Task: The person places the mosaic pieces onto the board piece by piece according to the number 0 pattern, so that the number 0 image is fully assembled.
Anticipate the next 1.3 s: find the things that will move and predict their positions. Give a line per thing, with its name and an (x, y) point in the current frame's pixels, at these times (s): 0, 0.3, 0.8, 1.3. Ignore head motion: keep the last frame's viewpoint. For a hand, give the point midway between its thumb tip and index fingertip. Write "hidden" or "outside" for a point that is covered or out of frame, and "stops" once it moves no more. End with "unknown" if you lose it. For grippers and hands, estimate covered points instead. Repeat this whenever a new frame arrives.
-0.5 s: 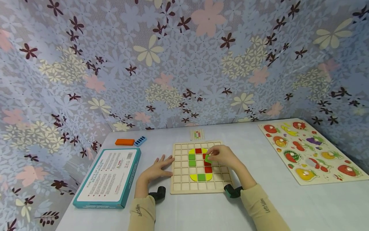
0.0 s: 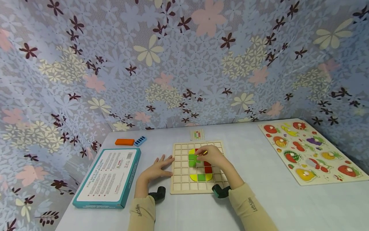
green square mosaic tile: (199, 158) (195, 160) (192, 169) (192, 170)
right hand: (200, 157) (197, 160) (197, 166) (197, 168)

